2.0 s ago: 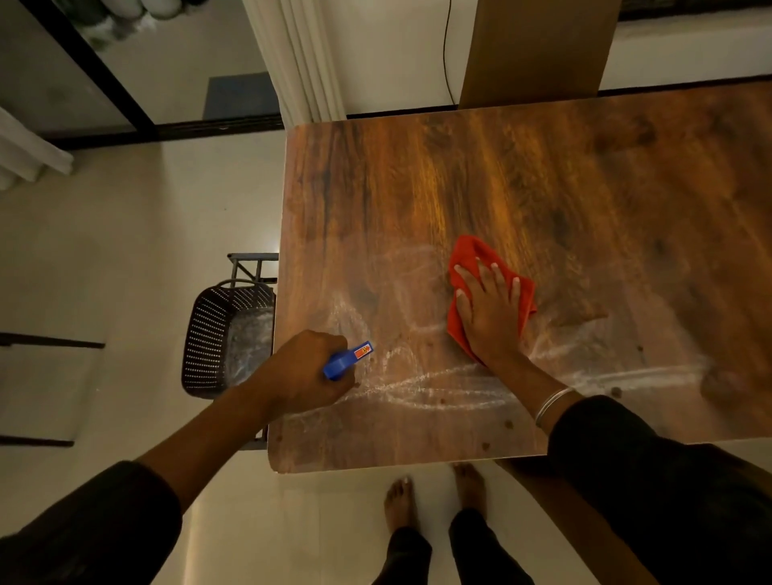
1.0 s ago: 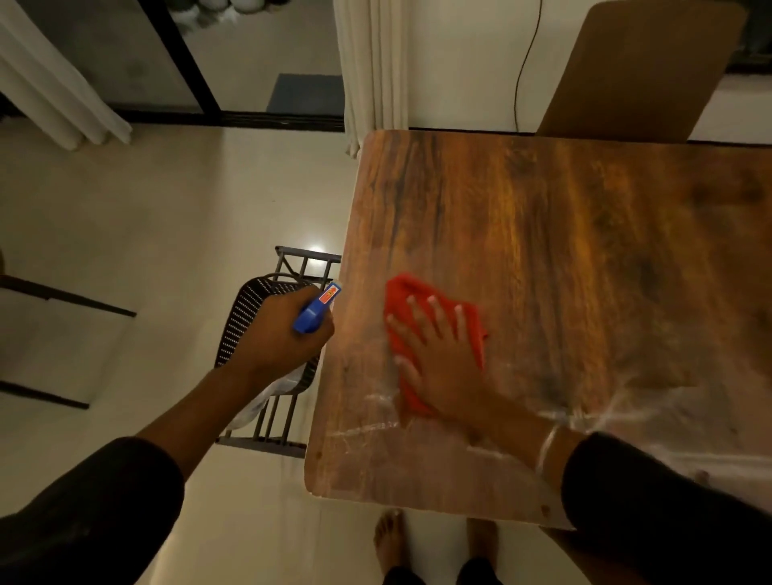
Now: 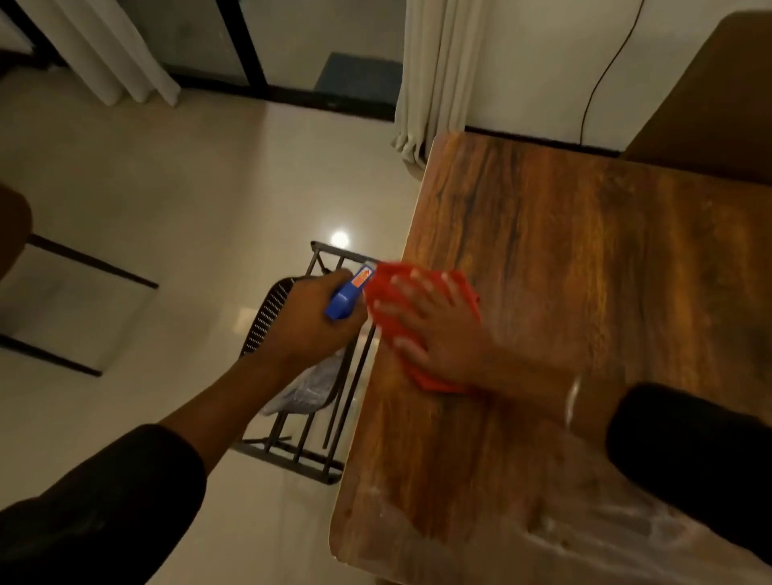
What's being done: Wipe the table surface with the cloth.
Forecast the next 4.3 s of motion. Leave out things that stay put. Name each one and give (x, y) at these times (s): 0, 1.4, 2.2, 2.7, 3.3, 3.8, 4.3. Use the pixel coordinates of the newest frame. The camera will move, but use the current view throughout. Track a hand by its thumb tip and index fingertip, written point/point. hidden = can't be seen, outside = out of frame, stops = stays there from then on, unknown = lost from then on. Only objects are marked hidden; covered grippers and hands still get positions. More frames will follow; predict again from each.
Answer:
red cloth: (425, 323) (517, 519) (552, 573) outside outside outside (689, 533)
clear spray bottle with blue nozzle: (328, 328) outside outside outside outside outside outside
left hand: (366, 303)/(360, 301) (478, 553)/(498, 571) (731, 570)/outside outside outside outside outside
right hand: (396, 333)/(381, 293) (462, 511)/(494, 458) (499, 560)/(520, 500) (625, 561)/(675, 525) outside outside (662, 518)/(661, 465)

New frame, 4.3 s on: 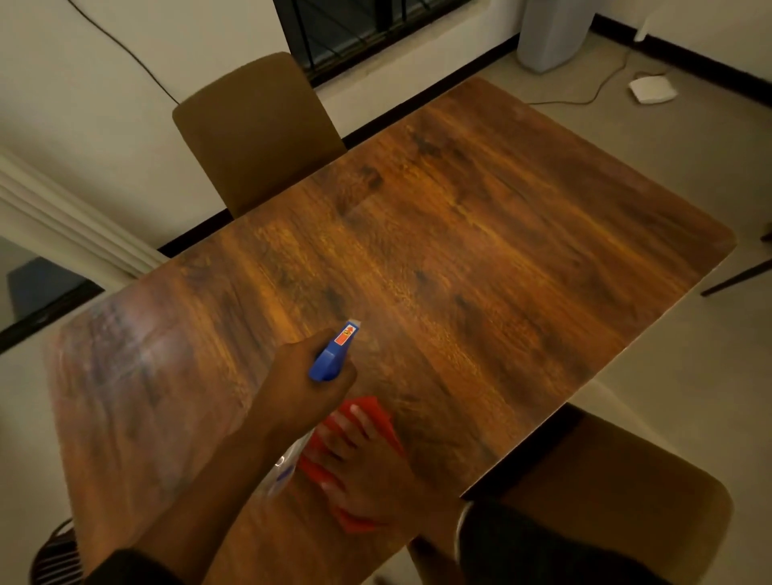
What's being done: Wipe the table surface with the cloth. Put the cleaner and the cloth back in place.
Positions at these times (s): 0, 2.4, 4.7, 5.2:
red cloth: (353, 458) (240, 360) hidden hidden
clear spray bottle with blue nozzle: (314, 392) (49, 509) outside outside
left hand: (350, 363)/(339, 372) (79, 444)/(62, 457) outside unknown
right hand: (324, 473)/(314, 435) (209, 395)/(197, 365) unknown

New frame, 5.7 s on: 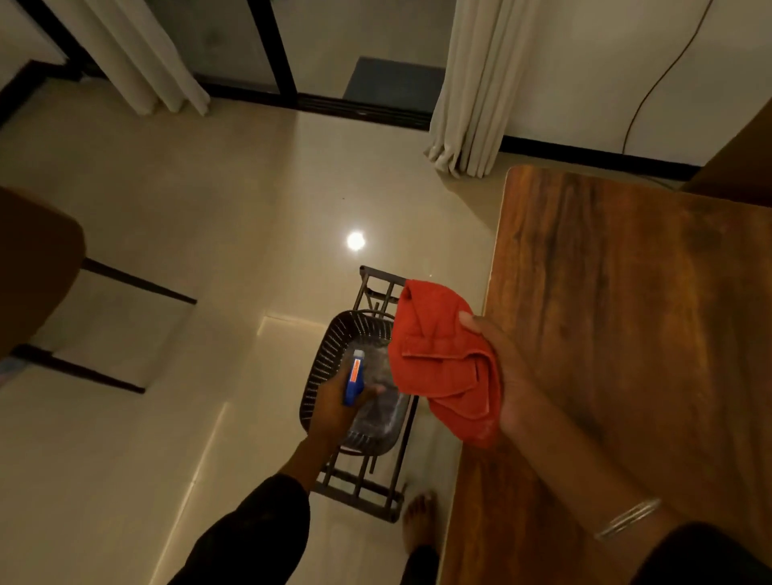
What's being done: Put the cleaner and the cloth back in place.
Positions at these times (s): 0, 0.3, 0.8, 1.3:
red cloth: (444, 359) (413, 338) (386, 312) (384, 319)
left hand: (379, 388)/(371, 373) (361, 406)/(353, 377) (374, 300)/(374, 305) (373, 319)/(357, 301)
right hand: (452, 321)/(444, 319) (411, 317)/(421, 305) (387, 315)/(403, 294) (386, 327)/(416, 296)

